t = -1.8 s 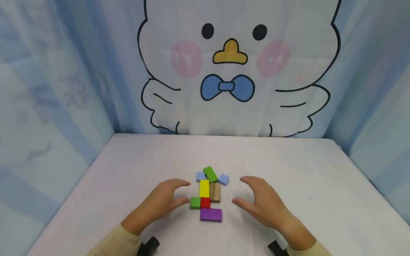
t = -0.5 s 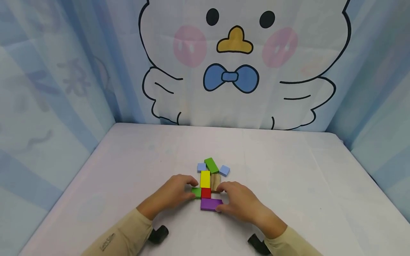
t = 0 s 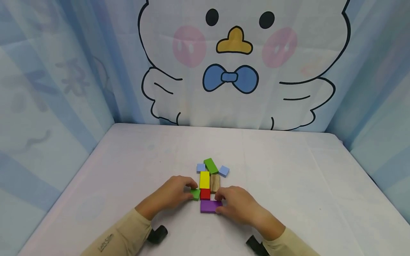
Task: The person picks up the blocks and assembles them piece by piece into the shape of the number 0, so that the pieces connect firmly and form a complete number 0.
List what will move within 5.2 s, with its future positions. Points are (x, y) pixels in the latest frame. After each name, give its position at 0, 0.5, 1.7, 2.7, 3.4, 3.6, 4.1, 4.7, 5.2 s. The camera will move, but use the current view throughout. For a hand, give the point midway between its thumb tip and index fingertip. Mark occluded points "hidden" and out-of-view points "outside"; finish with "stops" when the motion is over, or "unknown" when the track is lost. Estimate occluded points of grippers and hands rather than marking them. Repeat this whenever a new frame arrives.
small green square block: (195, 194) (193, 200) (193, 199) (191, 200) (187, 203) (186, 204) (186, 203) stops
purple rectangular block: (211, 206) (211, 212) (211, 212) (209, 214) (205, 216) (204, 216) (199, 217) (197, 216) (195, 214)
left hand: (197, 193) (194, 197) (197, 196) (195, 199) (191, 202) (191, 202) (189, 201) stops
right hand: (216, 206) (216, 210) (216, 211) (214, 213) (210, 216) (209, 216) (205, 216) (203, 215) (201, 214)

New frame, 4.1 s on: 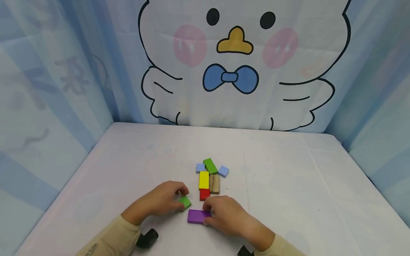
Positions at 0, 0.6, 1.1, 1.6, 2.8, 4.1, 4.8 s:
right hand: (204, 216) (202, 215) (201, 214) (200, 213) (200, 213) (200, 213) (206, 202)

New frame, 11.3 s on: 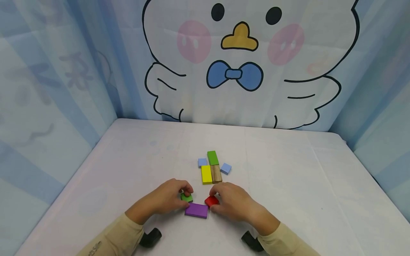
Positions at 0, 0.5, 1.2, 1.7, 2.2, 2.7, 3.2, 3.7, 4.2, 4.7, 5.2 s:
right hand: (211, 201) (212, 202) (211, 200) (216, 190) (219, 183) (219, 176) stops

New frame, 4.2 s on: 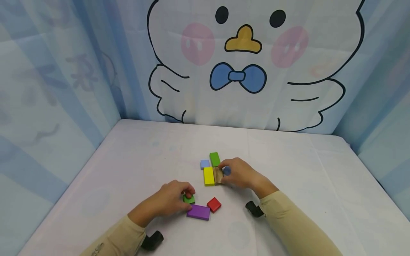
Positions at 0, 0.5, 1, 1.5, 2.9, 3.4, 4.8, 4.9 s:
natural wood rectangular block: (218, 176) (219, 175) (219, 177) (218, 180) (215, 182) (217, 185) (219, 188) (218, 188)
yellow rectangular block: (209, 176) (209, 176) (209, 176) (208, 176) (200, 177) stops
right hand: (220, 173) (221, 174) (220, 176) (219, 179) (217, 181) (219, 183) (221, 187) (220, 187)

